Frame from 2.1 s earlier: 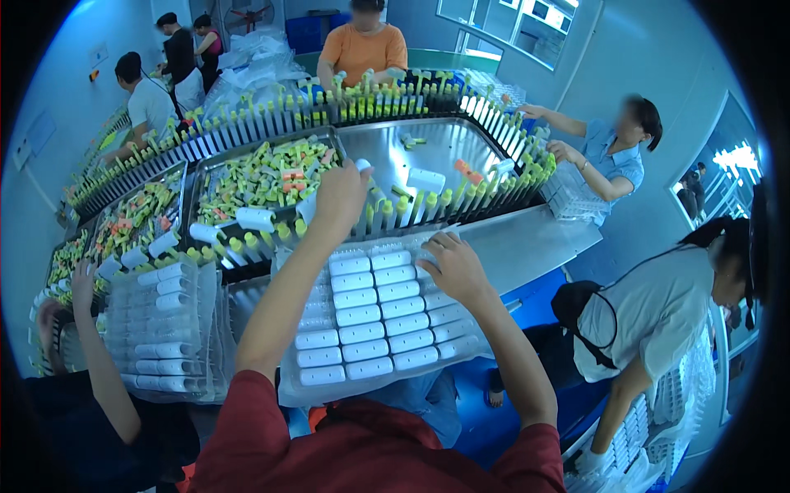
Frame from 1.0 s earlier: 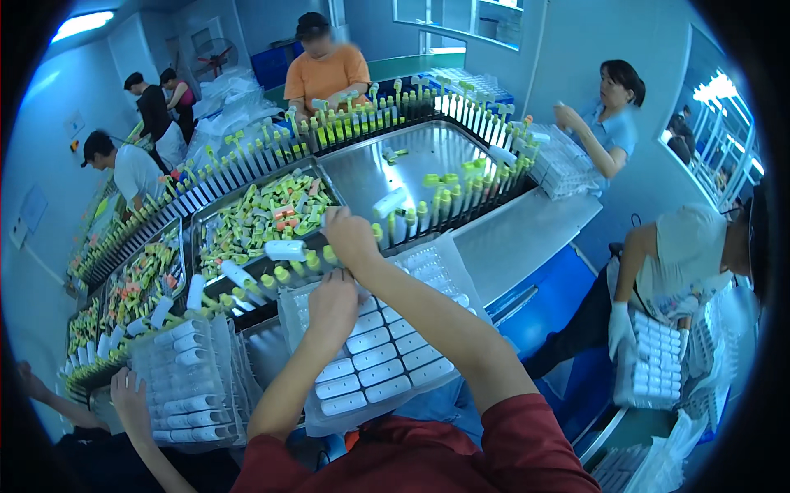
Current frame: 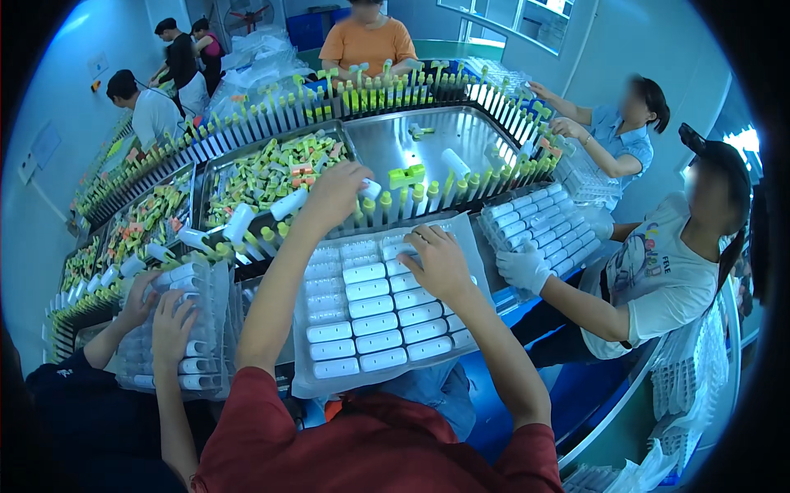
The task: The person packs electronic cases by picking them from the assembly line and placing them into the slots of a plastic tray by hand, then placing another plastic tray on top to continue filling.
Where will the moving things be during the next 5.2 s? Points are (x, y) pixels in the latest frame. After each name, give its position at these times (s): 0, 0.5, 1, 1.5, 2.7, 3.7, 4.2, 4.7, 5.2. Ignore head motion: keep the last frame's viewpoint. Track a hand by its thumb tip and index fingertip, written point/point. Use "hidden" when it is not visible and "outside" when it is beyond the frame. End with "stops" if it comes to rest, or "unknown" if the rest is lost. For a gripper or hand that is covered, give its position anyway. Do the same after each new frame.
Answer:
white plastic case: (368, 189) (297, 193) hidden hidden hidden hidden hidden hidden hidden
white plastic case: (401, 250) (431, 187) (384, 173) (334, 191) hidden hidden hidden hidden hidden
white plastic case: (364, 272) (364, 272) (365, 274) (364, 273) (294, 202) hidden hidden hidden hidden
white plastic case: (402, 265) (402, 265) (402, 265) (401, 267) (345, 183) hidden hidden hidden hidden
white plastic case: hidden hidden hidden hidden hidden (345, 170) (304, 193) (229, 220) hidden
white plastic case: hidden hidden hidden hidden (408, 284) (403, 288) (414, 247) (376, 177) (309, 173)
left hand: (360, 188)/(367, 181) (294, 205)/(285, 191) (360, 283)/(357, 264) (359, 277)/(360, 260) (302, 231)/(294, 203) (349, 182)/(341, 171) (306, 198)/(296, 192) (236, 226)/(221, 221) (372, 311)/(374, 292)
right hand: (399, 258)/(407, 244) (427, 191)/(437, 183) (379, 181)/(390, 166) (387, 243)/(397, 238) (343, 193)/(349, 180) (392, 286)/(399, 275) (410, 247)/(412, 241) (373, 181)/(382, 168) (319, 189)/(322, 178)

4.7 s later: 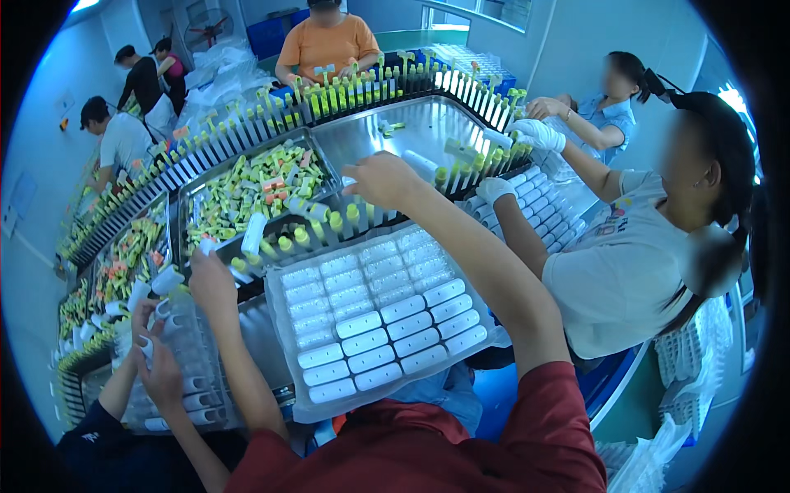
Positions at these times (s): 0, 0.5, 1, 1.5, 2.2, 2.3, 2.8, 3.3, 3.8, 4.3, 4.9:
white plastic case: (351, 184) (282, 187) hidden hidden hidden hidden hidden hidden hidden hidden hidden
white plastic case: (359, 324) (368, 318) (331, 264) (300, 190) hidden hidden hidden hidden hidden hidden hidden
white plastic case: hidden hidden hidden (437, 293) (442, 312) (434, 310) (290, 219) (232, 228) hidden hidden hidden
white plastic case: hidden hidden hidden (322, 352) (322, 352) (322, 352) (322, 352) (322, 352) (315, 355) (311, 344) (341, 272)
left hand: (215, 252)/(199, 249) (361, 325)/(361, 306) (325, 255)/(321, 245) (311, 195)/(296, 196) (212, 490)/(232, 482) (185, 483)/(218, 481) (213, 449)/(224, 428) (304, 364)/(308, 357) (326, 358)/(310, 346) (310, 338)/(294, 334) (351, 272)/(341, 264)
right hand: (347, 189)/(355, 174) (294, 202)/(295, 190) (359, 278)/(369, 262) (434, 298)/(434, 284) (440, 314)/(431, 304) (427, 312)/(425, 297) (289, 228)/(285, 213) (239, 253)/(242, 236) (422, 418)/(424, 419) (445, 382)/(480, 374) (450, 375)/(482, 372)

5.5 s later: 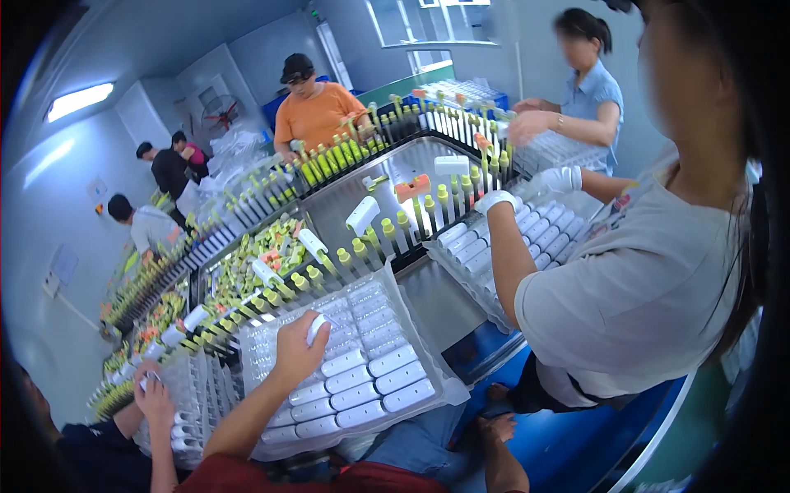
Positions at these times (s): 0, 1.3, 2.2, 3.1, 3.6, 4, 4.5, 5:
white plastic case: (316, 328) (278, 293) hidden hidden hidden hidden hidden hidden
white plastic case: hidden (400, 346) (294, 273) hidden hidden hidden hidden hidden
white plastic case: hidden hidden hidden (291, 412) (262, 262) (251, 286) hidden hidden
white plastic case: hidden hidden hidden (354, 348) (352, 351) (389, 275) (334, 242) hidden
left hand: (329, 324)/(322, 323) (278, 282)/(283, 293) (240, 321)/(217, 304) (310, 418)/(298, 405) (275, 267)/(259, 260) (265, 280)/(254, 285) (300, 391)/(290, 379) (339, 407)/(326, 398)
right hand: (479, 421)/(517, 416) (401, 353)/(399, 335) (297, 278)/(304, 269) (360, 367)/(352, 345) (352, 363)/(352, 340) (386, 271)/(388, 268) (329, 248)/(343, 234) (318, 329)/(324, 324)

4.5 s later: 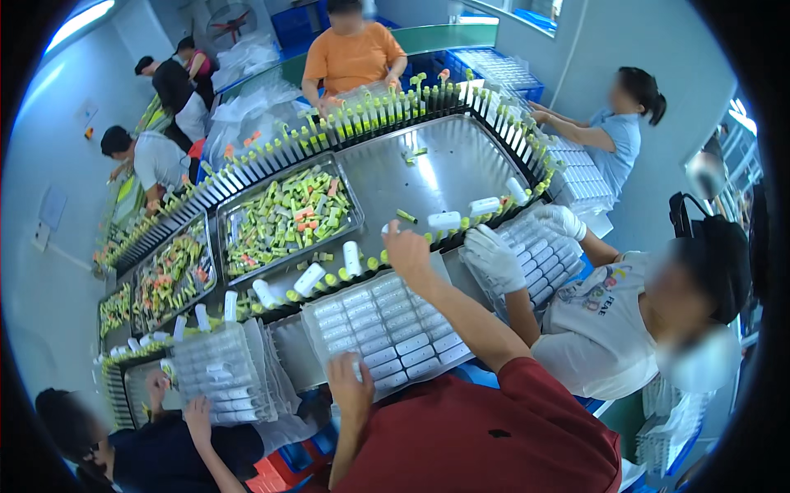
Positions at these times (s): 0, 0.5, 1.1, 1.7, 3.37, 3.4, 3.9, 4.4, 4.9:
white plastic case: hidden (377, 370) (363, 359) (418, 238) hidden hidden hidden hidden hidden
white plastic case: hidden hidden (410, 354) (444, 333) hidden hidden hidden hidden hidden
white plastic case: hidden hidden hidden hidden (378, 375) (367, 372) (333, 256) (287, 285) (287, 285)
white plastic case: hidden hidden hidden hidden (413, 355) (413, 355) (419, 354) (412, 359) (279, 280)
left hand: (363, 363)/(356, 355) (389, 373)/(380, 366) (358, 359)/(352, 353) (418, 233)/(416, 232) (379, 381)/(370, 368) (370, 376)/(361, 362) (339, 259)/(325, 251) (345, 352)/(326, 343) (370, 396)/(360, 380)
right hand: (384, 236)/(397, 224) (379, 314)/(382, 308) (404, 362)/(407, 342) (447, 334)/(442, 327) (379, 310)/(377, 295) (392, 324)/(389, 312) (424, 378)/(420, 364) (425, 361)/(417, 344) (283, 295)/(288, 278)

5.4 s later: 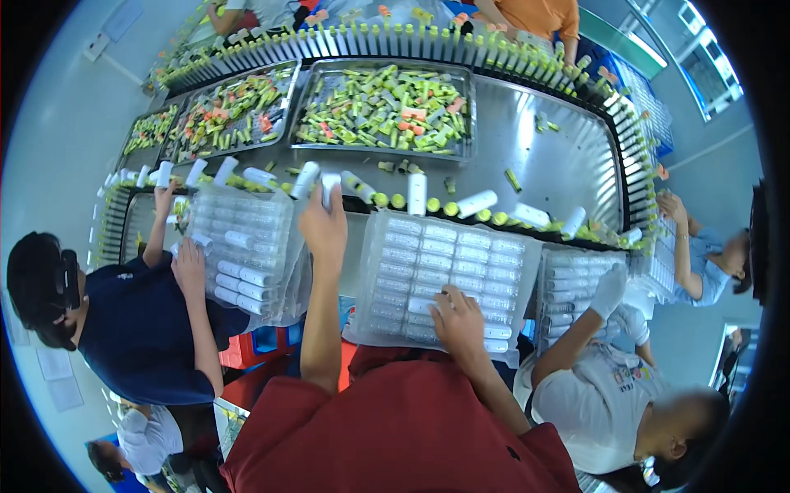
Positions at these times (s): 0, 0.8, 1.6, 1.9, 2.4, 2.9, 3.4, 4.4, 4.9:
white plastic case: (426, 306) (553, 221) hidden hidden hidden hidden hidden hidden hidden
white plastic case: hidden (459, 325) (462, 324) (478, 274) (459, 192) (401, 187) hidden hidden hidden
white plastic case: (496, 332) (496, 332) (499, 328) (498, 330) (527, 321) (557, 213) (497, 193) hidden hidden
white plastic case: (495, 345) (495, 345) (495, 345) (495, 345) (495, 345) (495, 345) (492, 340) (547, 205) (508, 208)
left hand: (342, 191)/(330, 184) (417, 310)/(416, 295) (453, 333)/(455, 317) (475, 276)/(470, 262) (463, 194)/(449, 186) (429, 269)/(424, 242) (476, 343)/(478, 333) (540, 208)/(529, 195) (463, 236)/(481, 210)
right hand: (433, 305)/(437, 296) (547, 217)/(555, 223) (489, 329)/(497, 320) (484, 336)/(491, 324) (518, 324)/(521, 317) (546, 217)/(557, 204) (484, 197)/(499, 193) (503, 336)/(506, 329) (517, 333)/(516, 325)

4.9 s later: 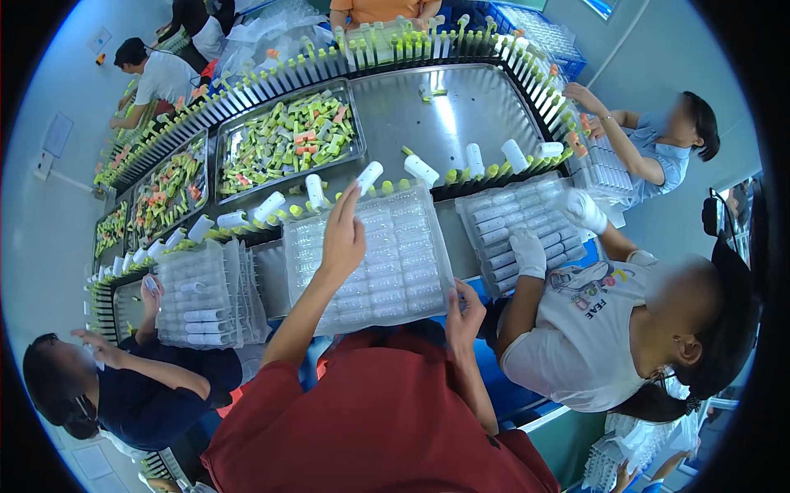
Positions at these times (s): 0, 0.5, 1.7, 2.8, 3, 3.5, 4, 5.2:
clear plastic tray: (368, 259) (364, 269) (554, 490) outside outside hidden hidden hidden
white plastic case: hidden hidden (325, 232) (367, 173) (366, 178) hidden hidden hidden
white plastic case: hidden hidden hidden hidden hidden hidden (317, 233) (361, 225)
left hand: (356, 218)/(360, 190) (276, 255)/(285, 252) (336, 234)/(327, 221) (375, 172)/(363, 170) (366, 175)/(355, 182) (319, 231)/(311, 207) (326, 238)/(318, 224) (356, 222)/(358, 211)
right hand: (454, 290)/(452, 284) (453, 323)/(451, 292) (488, 492)/outside (491, 489)/(492, 476) (498, 390)/(497, 386) (398, 228)/(405, 212) (400, 210)/(415, 201) (387, 249)/(392, 225)

